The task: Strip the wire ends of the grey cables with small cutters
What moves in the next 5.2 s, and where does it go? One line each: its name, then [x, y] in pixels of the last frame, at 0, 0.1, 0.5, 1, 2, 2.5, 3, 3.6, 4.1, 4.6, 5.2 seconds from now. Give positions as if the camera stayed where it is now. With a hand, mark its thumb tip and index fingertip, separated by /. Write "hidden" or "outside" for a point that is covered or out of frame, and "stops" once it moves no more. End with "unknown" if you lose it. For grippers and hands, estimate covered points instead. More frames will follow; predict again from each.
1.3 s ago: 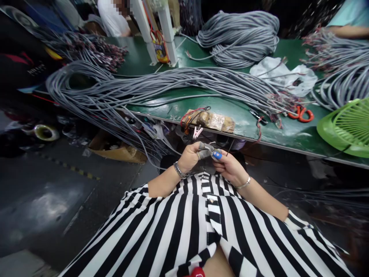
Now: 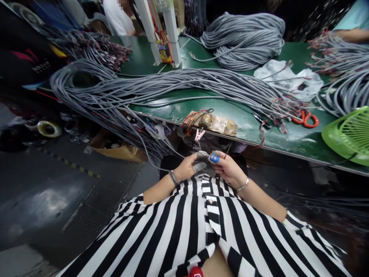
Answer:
grey cable with split wire ends: [204, 156] [203, 157] [182, 146] [189, 158] [187, 158] [191, 162] [179, 154] [193, 157] [193, 169] [193, 143] [193, 142]
left hand: [205, 165]/[206, 158] [207, 169]/[207, 163] [184, 148]/[186, 152] [193, 162]/[194, 160] [193, 163]/[189, 163] [195, 167]/[191, 166] [182, 157]/[183, 158] [191, 164]/[192, 168] [189, 170]/[191, 174] [192, 147]/[192, 147] [192, 144]/[193, 146]
right hand: [211, 159]/[214, 160] [209, 159]/[212, 160] [208, 170]/[211, 173] [200, 163]/[203, 167] [210, 162]/[208, 172] [208, 159]/[204, 155] [226, 151]/[223, 152] [203, 161]/[199, 153] [207, 149]/[209, 154] [205, 130]/[201, 141] [203, 125]/[199, 137]

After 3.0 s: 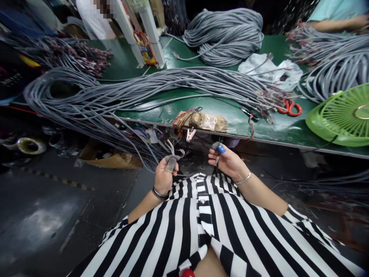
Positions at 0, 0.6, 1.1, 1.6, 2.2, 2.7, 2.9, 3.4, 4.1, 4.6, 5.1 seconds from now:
grey cable with split wire ends: [172, 156] [186, 158] [188, 170] [185, 143] [185, 142] [188, 144] [188, 148] [181, 152] [186, 145] [185, 145] [188, 147]
left hand: [175, 159]/[177, 160] [185, 165]/[186, 169] [183, 171]/[186, 175] [184, 147]/[184, 148] [184, 144]/[186, 147] [188, 146]/[188, 150] [186, 150]/[187, 155] [179, 154]/[181, 157] [185, 148]/[187, 150] [184, 147]/[186, 149] [188, 150]/[189, 151]
right hand: [218, 148]/[216, 149] [196, 161]/[192, 153] [200, 148]/[202, 153] [195, 129]/[193, 140] [193, 124]/[191, 137] [194, 124]/[191, 138] [198, 126]/[195, 139] [195, 126]/[192, 138] stops

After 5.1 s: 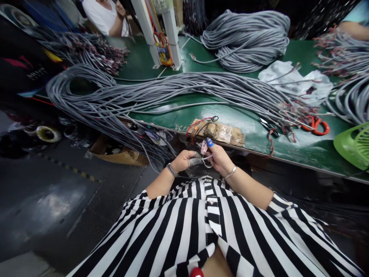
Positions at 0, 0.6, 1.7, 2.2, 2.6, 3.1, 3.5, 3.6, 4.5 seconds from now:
grey cable with split wire ends: [202, 159] [196, 174] [200, 156] [200, 154] [201, 158] [191, 175] [183, 172] [185, 170] [197, 164]
left hand: [201, 163]/[201, 163] [197, 177]/[196, 178] [198, 161]/[199, 158] [199, 159]/[199, 158] [199, 162]/[201, 162] [190, 180]/[190, 180] [182, 176]/[185, 179] [183, 173]/[185, 178] [197, 167]/[195, 163]
right hand: [209, 138]/[204, 149] [207, 172]/[200, 163] [211, 142]/[209, 153] [210, 138]/[205, 149] [211, 137]/[205, 148] [212, 148]/[207, 156] [201, 165]/[203, 166] [203, 164]/[203, 162] [210, 139]/[210, 148]

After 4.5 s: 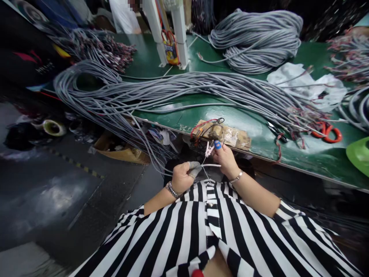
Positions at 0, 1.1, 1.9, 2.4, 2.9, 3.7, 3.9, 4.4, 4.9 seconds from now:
grey cable with split wire ends: [201, 166] [201, 169] [195, 176] [199, 168] [202, 164] [199, 171] [190, 174] [193, 176] [197, 170]
left hand: [201, 170]/[199, 165] [199, 172]/[198, 170] [193, 179]/[193, 176] [197, 172]/[197, 169] [201, 169]/[200, 167] [198, 175]/[197, 173] [192, 179]/[190, 179] [195, 182]/[192, 181] [199, 172]/[196, 172]
right hand: [216, 142]/[214, 151] [216, 139]/[210, 149] [221, 142]/[214, 152] [215, 141]/[211, 149] [218, 143]/[212, 152] [217, 145]/[210, 152] [216, 151]/[211, 158] [203, 171]/[201, 166] [209, 159]/[207, 172]

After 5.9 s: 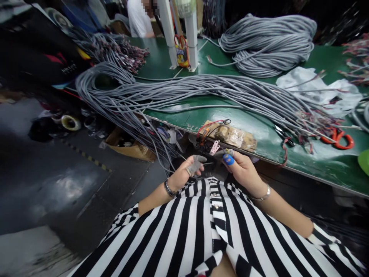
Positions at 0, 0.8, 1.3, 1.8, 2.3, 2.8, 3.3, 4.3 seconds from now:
grey cable with split wire ends: [200, 164] [202, 168] [198, 168] [199, 168] [199, 169] [201, 174] [203, 176] [200, 167]
left hand: [201, 164]/[205, 162] [204, 171]/[203, 173] [198, 168]/[194, 174] [199, 169]/[197, 173] [199, 170]/[196, 174] [202, 175]/[199, 178] [204, 179]/[201, 180] [203, 172]/[200, 174]
right hand: [223, 159]/[215, 159] [214, 159]/[219, 171] [214, 167]/[215, 164] [215, 166]/[218, 164] [215, 168]/[216, 164] [211, 171]/[214, 173] [213, 177]/[220, 181] [211, 169]/[209, 163]

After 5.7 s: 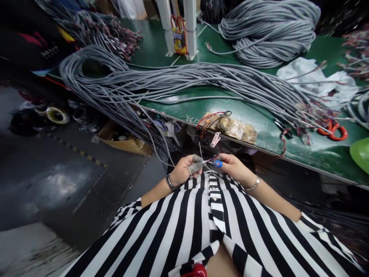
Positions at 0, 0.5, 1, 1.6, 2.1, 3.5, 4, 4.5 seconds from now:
grey cable with split wire ends: [204, 162] [205, 163] [204, 156] [209, 158] [208, 154] [195, 153] [189, 160] [193, 169]
small black cutters: [282, 128] [282, 128] [282, 128] [280, 126] [248, 152] [221, 150] [199, 151] [198, 157]
left hand: [203, 165]/[202, 165] [202, 165]/[202, 166] [202, 159]/[201, 159] [210, 159]/[206, 160] [206, 156]/[204, 158] [197, 157]/[195, 157] [196, 163]/[190, 162] [193, 173]/[192, 172]
right hand: [214, 163]/[214, 165] [215, 167]/[215, 168] [220, 165]/[217, 165] [287, 131]/[286, 130] [257, 156]/[251, 148] [214, 157]/[218, 153] [192, 157]/[197, 156] [195, 165]/[201, 165]

